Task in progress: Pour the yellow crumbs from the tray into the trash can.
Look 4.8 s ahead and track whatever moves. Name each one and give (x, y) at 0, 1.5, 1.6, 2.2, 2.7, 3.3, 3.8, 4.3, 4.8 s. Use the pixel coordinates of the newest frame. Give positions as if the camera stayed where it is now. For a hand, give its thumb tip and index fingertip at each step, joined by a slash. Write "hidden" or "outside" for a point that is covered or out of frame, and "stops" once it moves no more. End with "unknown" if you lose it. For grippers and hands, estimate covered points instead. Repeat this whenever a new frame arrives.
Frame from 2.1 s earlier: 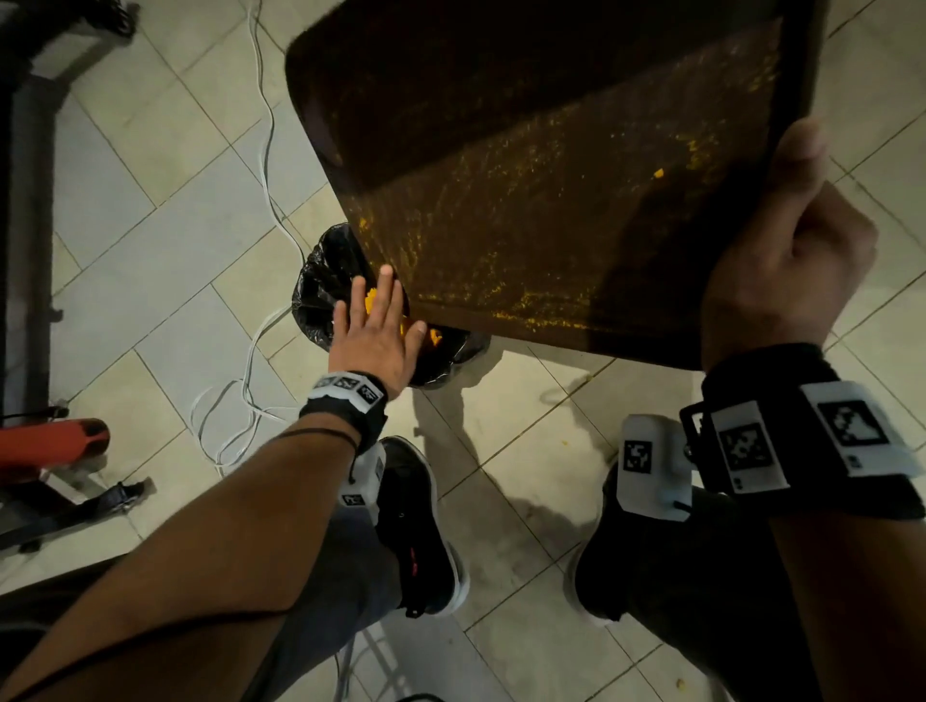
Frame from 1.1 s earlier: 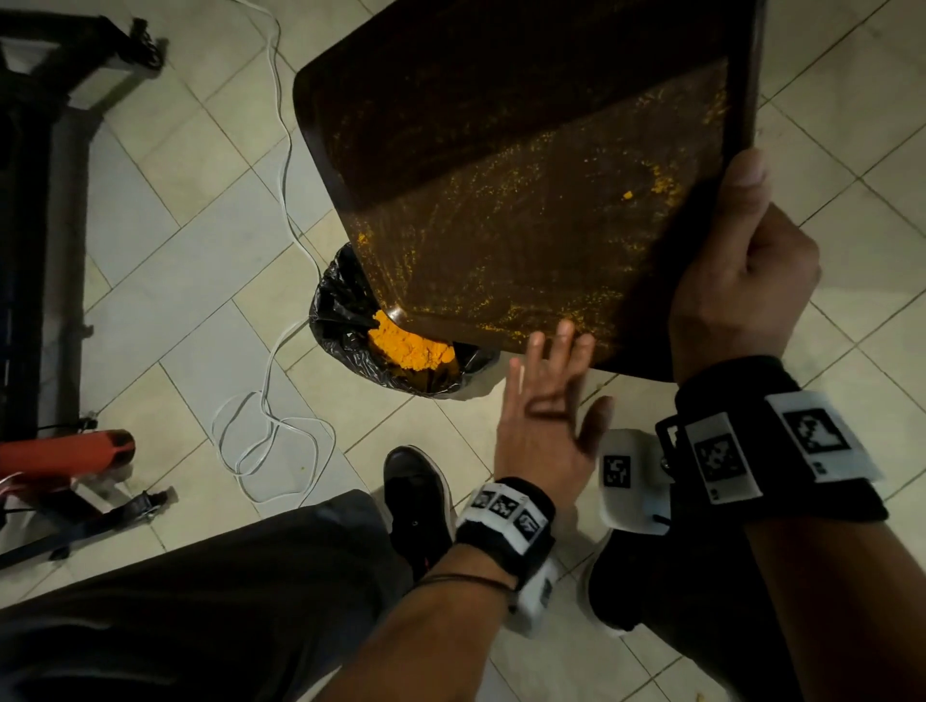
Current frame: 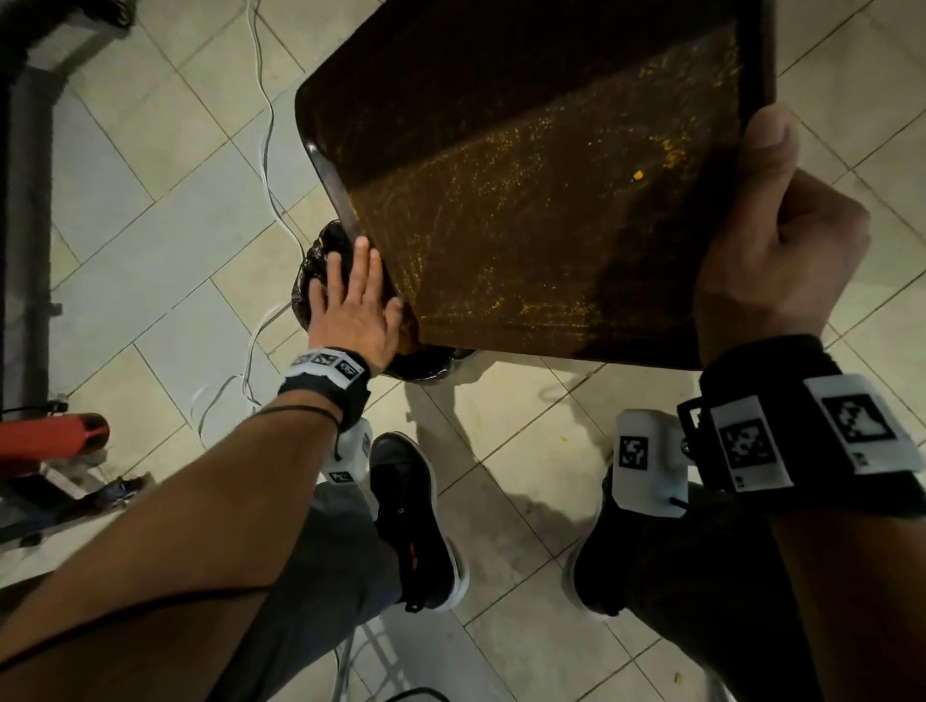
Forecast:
brown plastic tray: (528, 152) (546, 130) (539, 135) (535, 111) (558, 157) (529, 165) (553, 169) (521, 185) (571, 170)
left hand: (398, 296)/(373, 253) (551, 381)/(551, 289) (588, 395)/(614, 304) (422, 364)/(425, 296) (392, 281)/(377, 196) (479, 349)/(463, 288) (670, 267)/(620, 173) (505, 275)/(464, 226) (457, 202)/(414, 176)
right hand: (776, 111)/(740, 242) (789, 121)/(753, 228) (798, 120)/(758, 230) (884, 40)/(787, 97) (851, 63)/(782, 176) (773, 121)/(740, 233) (789, 145)/(736, 256) (738, 160)/(710, 266) (814, 175)/(757, 288)

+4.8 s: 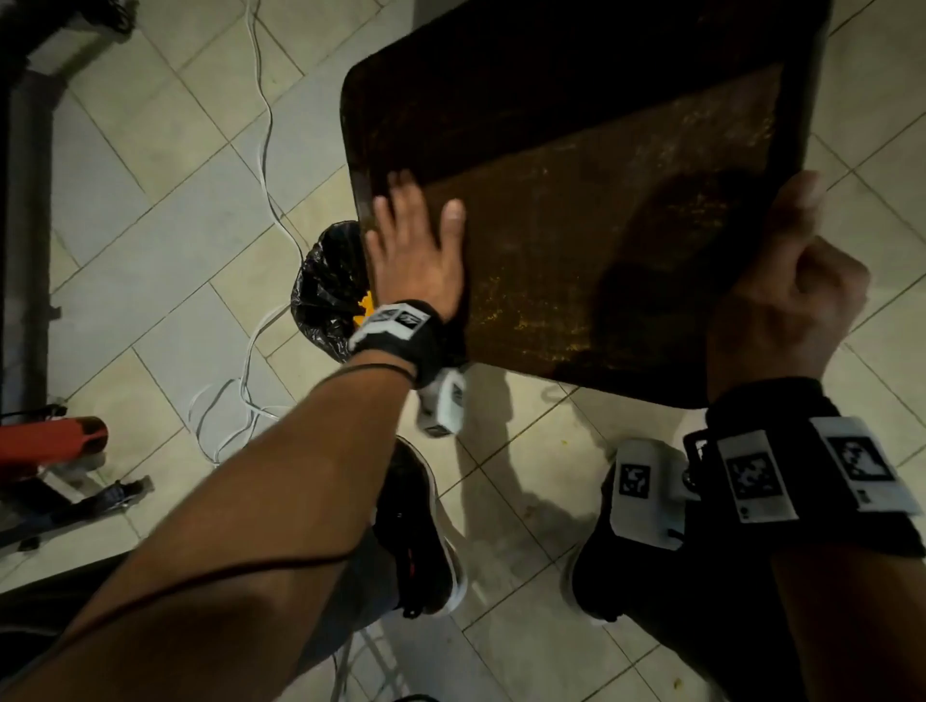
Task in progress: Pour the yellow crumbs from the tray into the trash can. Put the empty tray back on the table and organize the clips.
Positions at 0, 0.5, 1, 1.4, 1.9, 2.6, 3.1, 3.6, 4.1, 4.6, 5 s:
brown plastic tray: (564, 174) (538, 172) (529, 182) (540, 161) (550, 137) (577, 165) (529, 235) (503, 264) (566, 572) hidden hidden
left hand: (452, 205)/(409, 179) (427, 354)/(415, 325) (369, 251)/(340, 210) (431, 356)/(408, 314) (430, 350)/(414, 307) (351, 270)/(339, 254) (284, 277)/(292, 257) (275, 277)/(280, 269) outside unknown
right hand: (809, 179)/(753, 294) (798, 160)/(727, 270) (782, 179)/(746, 295) (822, 153)/(765, 277) (868, 137)/(769, 266) outside/(840, 287) (865, 181)/(854, 223) (723, 256)/(745, 257) unknown

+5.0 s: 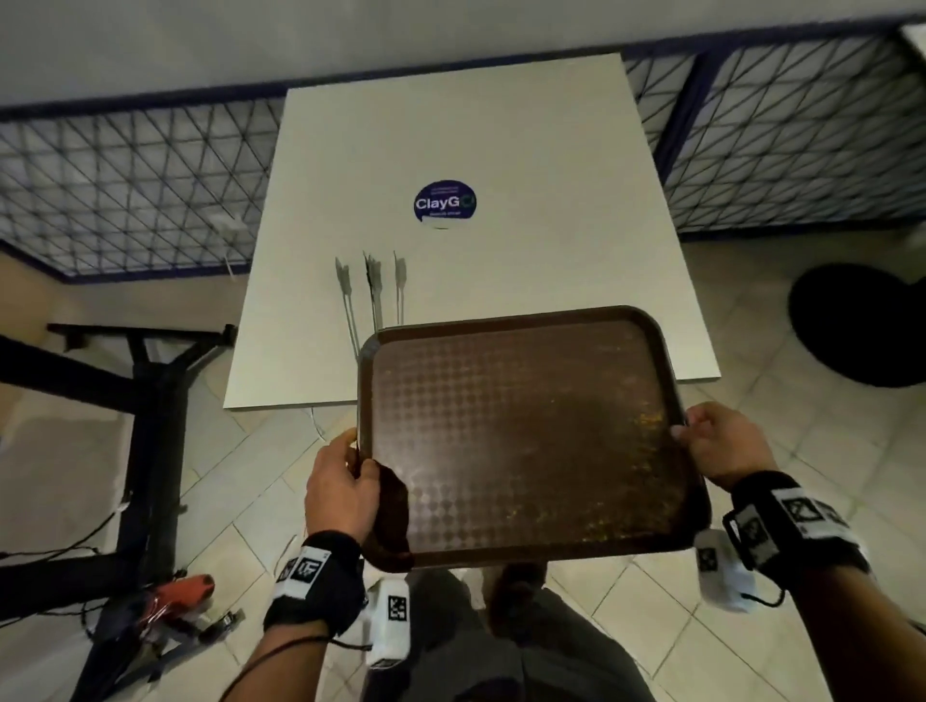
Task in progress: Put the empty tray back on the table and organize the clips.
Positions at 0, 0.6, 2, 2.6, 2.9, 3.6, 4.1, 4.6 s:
brown plastic tray: (524, 437) (564, 353) (569, 301) stops
metal tongs: (362, 307) (362, 307) (362, 307) (364, 318) (360, 312) (522, 293) (527, 305) (530, 305)
metal tongs: (388, 301) (388, 301) (388, 301) (386, 305) (392, 298) (580, 284) stops
left hand: (366, 461)/(359, 430) (433, 364)/(435, 347) (342, 309)/(335, 304) (351, 319)/(348, 327) (350, 312)/(345, 318) (516, 306)/(508, 295) (519, 314)/(510, 293) (525, 315)/(513, 293)
right hand: (672, 431)/(686, 433) (698, 349)/(706, 346) (479, 260)/(477, 258) (392, 309)/(401, 302) (405, 297)/(408, 292) (588, 285)/(591, 279) stops

